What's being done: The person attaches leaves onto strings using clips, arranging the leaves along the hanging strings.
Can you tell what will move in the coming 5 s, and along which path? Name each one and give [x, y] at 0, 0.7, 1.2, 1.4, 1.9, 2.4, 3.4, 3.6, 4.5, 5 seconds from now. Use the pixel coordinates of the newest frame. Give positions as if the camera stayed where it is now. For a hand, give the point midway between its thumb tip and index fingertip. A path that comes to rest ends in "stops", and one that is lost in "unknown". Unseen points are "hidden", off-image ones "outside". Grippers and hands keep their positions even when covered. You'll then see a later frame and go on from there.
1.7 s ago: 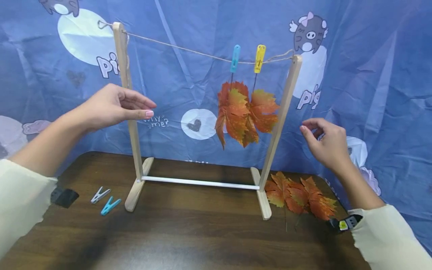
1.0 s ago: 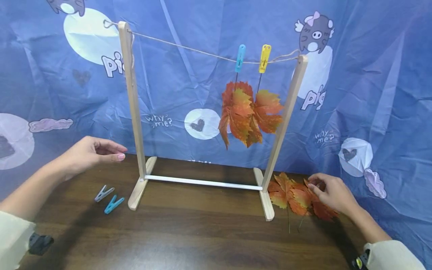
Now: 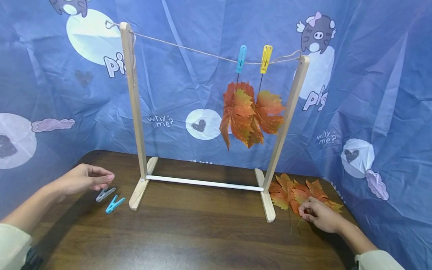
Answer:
gray plastic clothespin: [104, 195] [104, 195] [104, 195] [104, 195] [103, 194] [104, 193] [116, 184] [122, 183] [152, 169] [165, 151]
red-orange artificial leaf: [313, 195] [314, 197] [309, 194] [306, 192] [297, 195] [286, 207] [258, 205] [252, 204] [210, 178] [207, 160]
left hand: [117, 175] [115, 177] [116, 178] [115, 181] [114, 186] [116, 185] [128, 176] [133, 176] [159, 166] [170, 146]
right hand: [295, 212] [291, 212] [287, 206] [285, 205] [271, 197] [257, 191] [232, 172] [227, 171] [208, 150] [208, 127]

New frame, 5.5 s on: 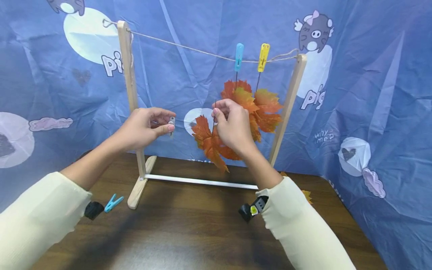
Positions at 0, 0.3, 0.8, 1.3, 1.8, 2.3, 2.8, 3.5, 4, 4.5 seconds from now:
gray plastic clothespin: [171, 126] [178, 107] [187, 72] [204, 40] [214, 34] [221, 39] [221, 46] [219, 49] stops
red-orange artificial leaf: [214, 143] [214, 135] [215, 129] [215, 126] [217, 125] [218, 124] [219, 123] stops
left hand: [176, 122] [181, 104] [190, 68] [205, 37] [217, 30] [223, 34] [223, 40] [221, 43] stops
right hand: [211, 110] [213, 101] [215, 94] [213, 91] [216, 89] stops

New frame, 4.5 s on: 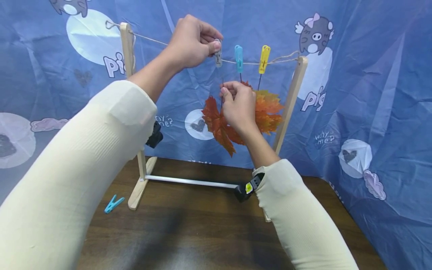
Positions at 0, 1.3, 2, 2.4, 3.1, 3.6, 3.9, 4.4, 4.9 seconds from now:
red-orange artificial leaf: [222, 124] [219, 117] [213, 115] [216, 117] stops
left hand: [219, 47] [224, 53] [226, 52] [222, 45] [199, 64] [168, 105] [153, 131] [135, 158] [128, 179]
right hand: [219, 89] [219, 80] [219, 81] [221, 80] [238, 79] [270, 97] [285, 119] [286, 153] [281, 181]

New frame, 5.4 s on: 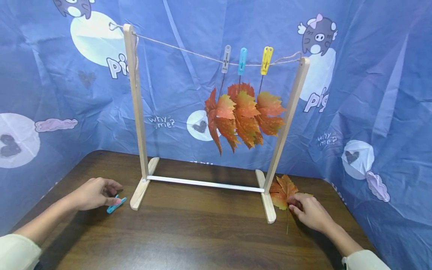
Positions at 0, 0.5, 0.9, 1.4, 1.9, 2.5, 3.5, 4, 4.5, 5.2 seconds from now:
blue plastic clothespin: [115, 205] [116, 205] [116, 205] [114, 203] [117, 196] [128, 189] [148, 172] [157, 161] [163, 133] [167, 106]
yellow-orange artificial leaf: [284, 192] [287, 191] [289, 191] [286, 193] [286, 209] [276, 212] [228, 204] [206, 189] [192, 171] [188, 156]
left hand: [126, 193] [128, 193] [128, 194] [127, 194] [127, 190] [137, 184] [153, 165] [162, 154] [166, 128] [171, 101]
right hand: [283, 201] [280, 209] [279, 208] [276, 204] [270, 199] [257, 185] [219, 177] [205, 165] [196, 145] [193, 127]

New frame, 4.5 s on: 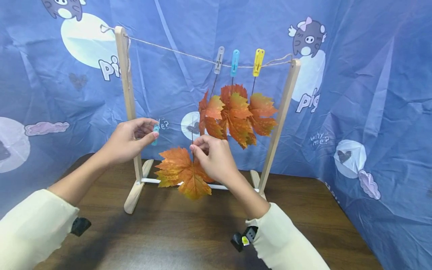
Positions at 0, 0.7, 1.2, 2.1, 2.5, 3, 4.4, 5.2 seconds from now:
blue plastic clothespin: [156, 135] [160, 108] [167, 78] [188, 39] [195, 42] [198, 46] [200, 55] [201, 59]
yellow-orange artificial leaf: [185, 173] [182, 158] [181, 145] [184, 129] [189, 127] [191, 126] [194, 127] [191, 118]
left hand: [160, 129] [164, 103] [171, 74] [190, 34] [197, 37] [199, 41] [202, 52] [203, 54]
right hand: [190, 147] [187, 128] [187, 115] [189, 101] [193, 99] [193, 99] [196, 101] [197, 92]

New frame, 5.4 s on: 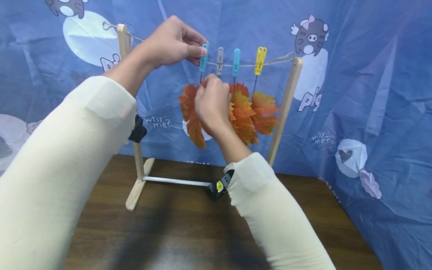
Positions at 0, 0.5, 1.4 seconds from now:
left hand: [206, 54] [205, 56] [200, 46]
right hand: [200, 88] [200, 89] [211, 83]

